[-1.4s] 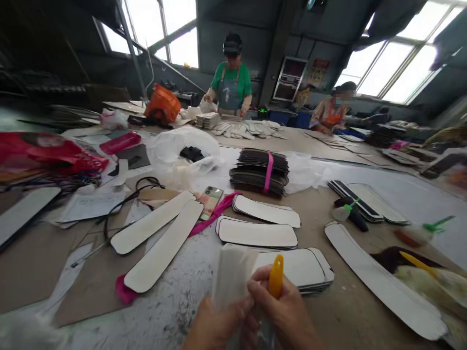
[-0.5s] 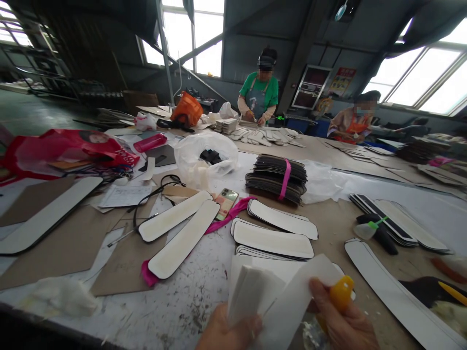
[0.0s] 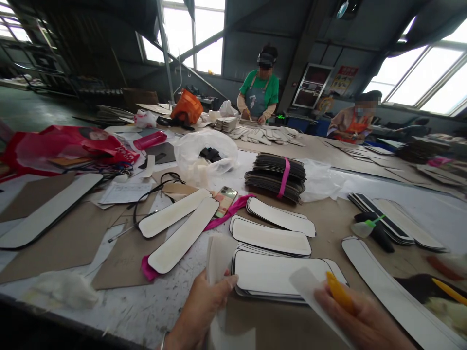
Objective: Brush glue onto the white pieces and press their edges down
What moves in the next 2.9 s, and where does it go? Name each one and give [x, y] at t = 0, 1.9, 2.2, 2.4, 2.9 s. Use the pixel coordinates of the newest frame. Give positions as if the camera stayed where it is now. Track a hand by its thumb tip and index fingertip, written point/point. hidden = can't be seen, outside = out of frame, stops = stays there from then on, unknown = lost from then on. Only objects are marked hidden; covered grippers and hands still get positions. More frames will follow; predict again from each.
yellow-handled glue brush: hidden [334, 283] [330, 280] [328, 279] [358, 290]
bunch of white strips: [217, 277] hidden hidden [228, 256] hidden

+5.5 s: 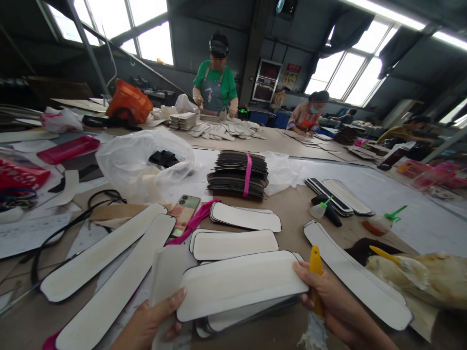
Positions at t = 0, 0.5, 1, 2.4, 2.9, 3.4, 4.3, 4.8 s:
yellow-handled glue brush: [316, 284] [317, 263] [276, 288] [446, 275] outside outside [262, 303] [300, 290]
bunch of white strips: [166, 289] [185, 275] [193, 292] hidden hidden [185, 288] [181, 295] [179, 298]
black-edged white panel: [242, 285] [235, 246] stops
thin white lining strip: [242, 285] [235, 246] stops
left hand: [194, 284]/[189, 292] [198, 275]/[188, 290] [205, 302]/[196, 300] unknown
right hand: [290, 259]/[296, 271] [318, 238]/[296, 251] [263, 283]/[268, 287] [431, 273]/[426, 271] [451, 280]/[455, 283] [446, 298]/[442, 312] [244, 293]/[248, 294] [288, 285]/[290, 283]

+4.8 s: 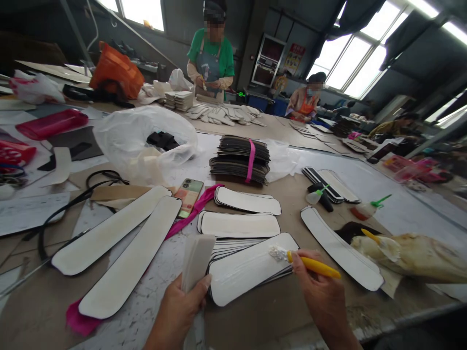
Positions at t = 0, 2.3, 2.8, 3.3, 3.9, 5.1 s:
yellow-handled glue brush: [304, 262] [296, 321] [296, 309] [324, 297] [242, 267] [305, 261]
thin white lining strip: hidden [256, 294] [264, 288] [295, 308] [261, 293] [258, 275]
right hand: [294, 259]/[294, 258] [281, 328]/[263, 313] [273, 298]/[268, 303] [295, 284]/[290, 293] [237, 283]/[249, 284] [301, 263]/[300, 267]

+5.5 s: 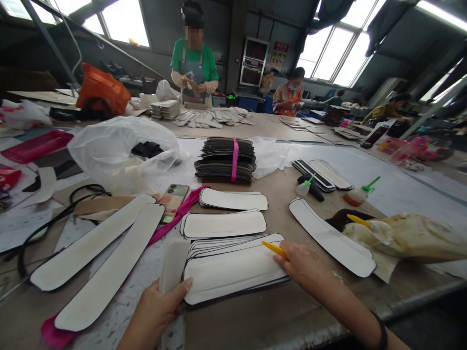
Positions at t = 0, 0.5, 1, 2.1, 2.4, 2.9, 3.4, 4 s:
yellow-handled glue brush: [281, 253] [279, 252] [303, 254] [303, 259] [292, 248] [288, 204] [250, 257] [260, 283]
bunch of white strips: [173, 272] [173, 272] [175, 273] [140, 286] [144, 268] [156, 225] [168, 278] [169, 285]
black-edged white panel: [235, 272] [235, 272] [235, 272] [239, 271] [231, 259] [222, 220] stops
thin white lining strip: [235, 273] [236, 272] [241, 273] [241, 271] [232, 260] [222, 220] stops
left hand: [193, 275]/[181, 293] [195, 275]/[179, 297] [195, 278]/[182, 297] [162, 286]/[160, 300] [167, 266]/[162, 285] [173, 225]/[167, 240] [187, 279]/[179, 292] [187, 283]/[180, 302]
right hand: [279, 255]/[281, 257] [279, 253]/[282, 257] [295, 252]/[292, 256] [282, 248]/[285, 257] [271, 233]/[279, 247] [272, 205]/[280, 216] [245, 241]/[237, 257] [245, 278]/[248, 277]

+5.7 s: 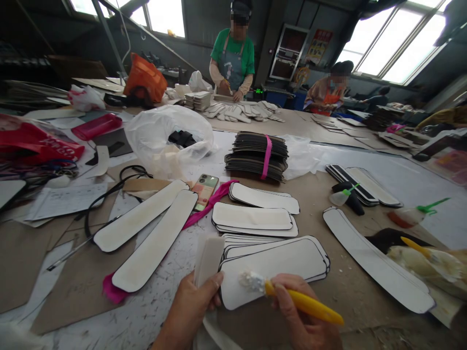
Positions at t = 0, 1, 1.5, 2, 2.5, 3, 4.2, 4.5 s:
yellow-handled glue brush: [290, 297] [362, 310] [282, 306] [363, 288] [248, 256] [240, 257] [306, 260] [326, 261]
bunch of white strips: [207, 267] [193, 262] [226, 294] [195, 303] [205, 267] [207, 262] stops
thin white lining strip: hidden hidden [254, 286] [350, 308] [269, 289] [267, 289] [270, 273] [272, 273]
left hand: [225, 270]/[218, 290] [213, 260]/[209, 279] [261, 304]/[252, 328] [224, 308]/[215, 310] [223, 271]/[216, 282] [227, 265]/[219, 276] [227, 268]/[216, 281] [228, 267]/[216, 282]
right hand: [284, 290]/[277, 290] [360, 297]/[335, 300] [258, 300]/[252, 299] [331, 275]/[324, 275] [240, 264]/[248, 269] [239, 261]/[242, 264] [307, 261]/[305, 264] [323, 262]/[323, 267]

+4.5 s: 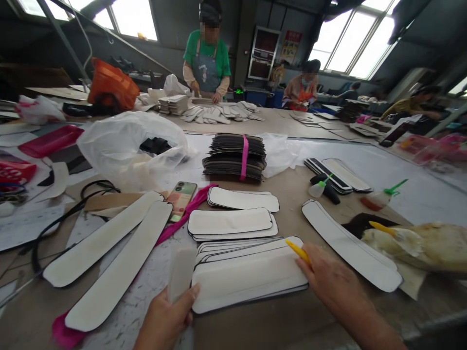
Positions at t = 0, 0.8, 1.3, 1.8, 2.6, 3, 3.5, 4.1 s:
yellow-handled glue brush: [304, 256] [331, 269] [332, 273] [315, 267] [299, 249] [310, 257] [309, 251] [277, 208]
bunch of white strips: [180, 280] [170, 290] [150, 310] [153, 287] [152, 272] [153, 273] [153, 274] [168, 228]
black-edged white panel: [250, 278] [259, 277] [254, 290] [235, 282] [230, 265] [235, 276] [234, 265] [230, 227]
thin white lining strip: [250, 278] [260, 276] [256, 287] [235, 281] [231, 265] [235, 275] [235, 264] [230, 228]
left hand: [202, 281]/[190, 299] [192, 286]/[187, 283] [172, 307]/[168, 321] [180, 286]/[166, 312] [179, 270]/[161, 302] unknown
right hand: [301, 257]/[301, 262] [302, 258]/[307, 256] [304, 263]/[303, 265] [291, 257]/[300, 273] [279, 243]/[280, 256] [287, 252]/[296, 267] [287, 235]/[297, 255] [269, 212]/[276, 218]

